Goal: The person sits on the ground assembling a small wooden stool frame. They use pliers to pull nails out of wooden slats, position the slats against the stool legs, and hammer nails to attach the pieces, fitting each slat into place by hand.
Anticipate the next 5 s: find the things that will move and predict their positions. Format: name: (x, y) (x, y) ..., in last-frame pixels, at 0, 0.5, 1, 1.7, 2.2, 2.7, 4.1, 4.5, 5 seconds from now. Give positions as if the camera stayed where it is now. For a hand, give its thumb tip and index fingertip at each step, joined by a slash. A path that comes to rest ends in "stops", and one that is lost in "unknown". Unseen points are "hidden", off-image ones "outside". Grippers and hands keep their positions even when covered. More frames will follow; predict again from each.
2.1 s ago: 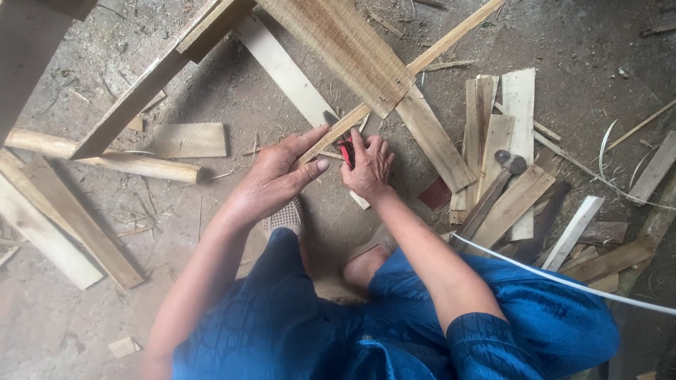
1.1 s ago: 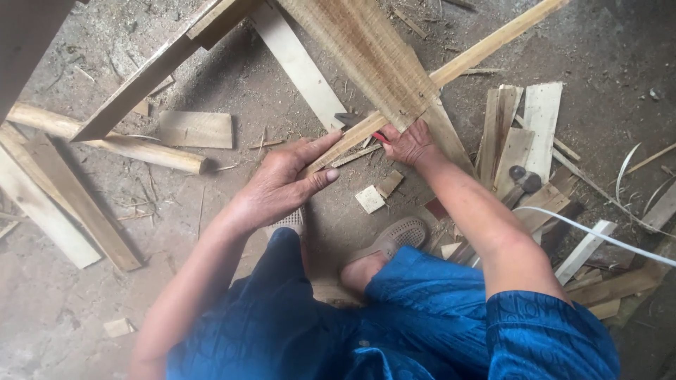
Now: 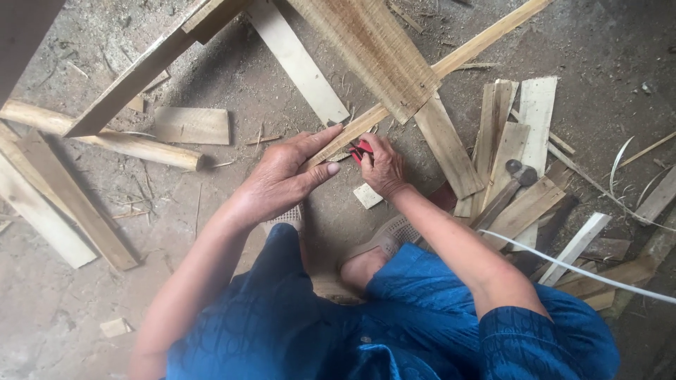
red-handled pliers: (359, 149) (352, 154) (354, 149) (358, 140) (348, 125) (362, 146) (468, 130) stops
flat wooden slat: (441, 137) (441, 137) (441, 137) (441, 137) (441, 137) (441, 137) (415, 114) (384, 99) (376, 99)
wooden stool frame: (301, 47) (300, 52) (302, 50) (301, 50) (303, 48) (300, 49) (294, 43) (295, 45) (292, 21)
left hand: (337, 169)/(340, 128) (339, 173)/(342, 130) (338, 173)/(341, 130) (337, 174)/(340, 132) (338, 171)/(339, 132) (337, 173)/(338, 131) (317, 185)/(333, 132) (309, 182)/(332, 126) (316, 186)/(333, 130)
right hand: (365, 156)/(360, 139) (354, 159)/(362, 139) (357, 160)/(367, 144) (355, 149)/(378, 146) (365, 155)/(375, 147) (354, 160)/(366, 148) (407, 94)/(412, 104) (376, 99)/(384, 98) (344, 78)/(369, 79)

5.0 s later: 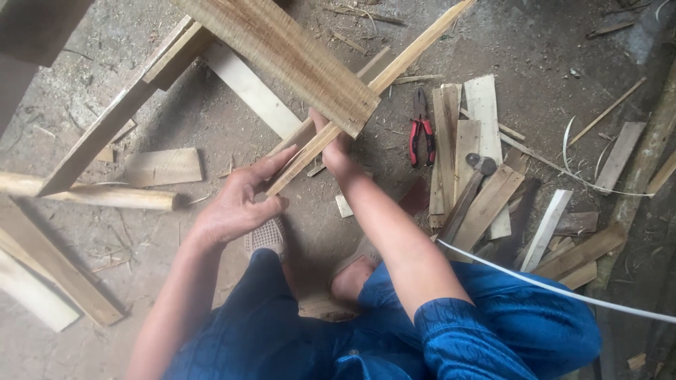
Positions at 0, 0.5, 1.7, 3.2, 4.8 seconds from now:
flat wooden slat: (322, 114) (346, 123) (322, 141) (306, 123) (438, 87)
wooden stool frame: (238, 58) (239, 63) (236, 65) (250, 68) (226, 13)
left hand: (284, 201)/(294, 148) (285, 196)/(291, 148) (288, 197)/(295, 151) (294, 171)/(292, 156) (299, 148)/(305, 126)
right hand: (302, 102)/(327, 99) (335, 118)/(342, 122) (352, 128)/(371, 115) (376, 98)/(351, 91) (348, 95)/(344, 81)

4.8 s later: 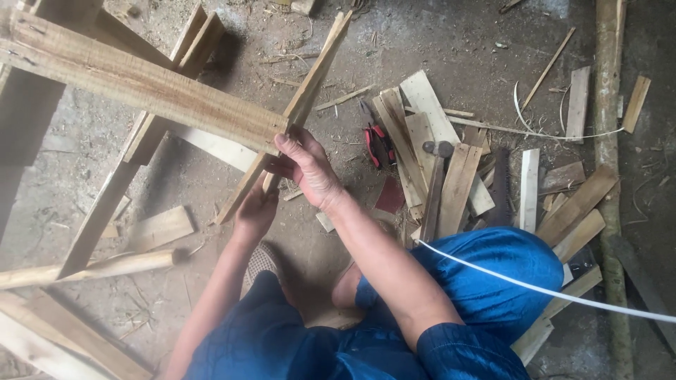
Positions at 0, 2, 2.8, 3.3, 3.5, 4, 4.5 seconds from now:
flat wooden slat: (301, 111) (279, 159) (287, 143) stops
wooden stool frame: (158, 100) (155, 135) (155, 124) (166, 138) stops
left hand: (263, 188)/(266, 168) (268, 203)/(263, 193) (260, 204)/(254, 191) (267, 192)/(256, 179) (267, 193)/(255, 182) (264, 200)/(254, 188) (271, 202)/(256, 187)

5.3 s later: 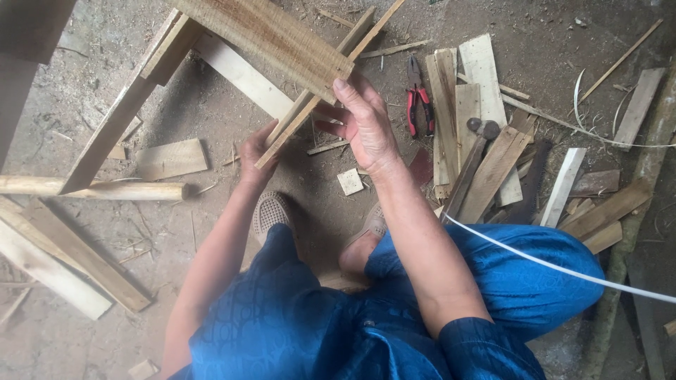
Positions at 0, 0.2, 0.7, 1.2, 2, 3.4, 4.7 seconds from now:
wooden stool frame: (203, 44) (204, 44) (198, 35) (198, 37) (198, 39) (203, 43) (210, 9)
left hand: (278, 135)/(275, 121) (286, 141)/(277, 120) (282, 133)/(280, 118) (283, 136)/(278, 114) (282, 135)/(283, 122) (268, 124)/(262, 111) (306, 130)/(293, 102)
right hand: (337, 78)/(344, 61) (338, 77)/(344, 60) (333, 74)/(341, 56) (336, 74)/(344, 58) (337, 75)/(347, 58) (341, 75)/(346, 58) (426, 94)/(453, 73)

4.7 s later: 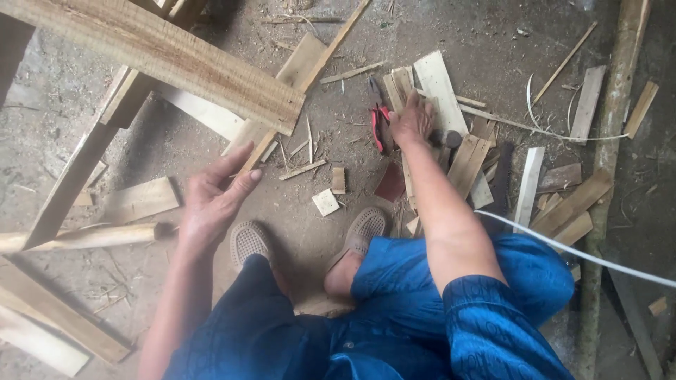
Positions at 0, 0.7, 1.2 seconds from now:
wooden stool frame: (153, 69) (116, 91) (109, 90)
narrow brown wooden slats: (406, 127) (411, 139) (401, 130)
left hand: (263, 171)/(250, 143) (267, 182)/(254, 151) (267, 185)/(260, 155)
right hand: (390, 112)/(413, 91) (400, 119)/(411, 97) (391, 114)/(403, 76)

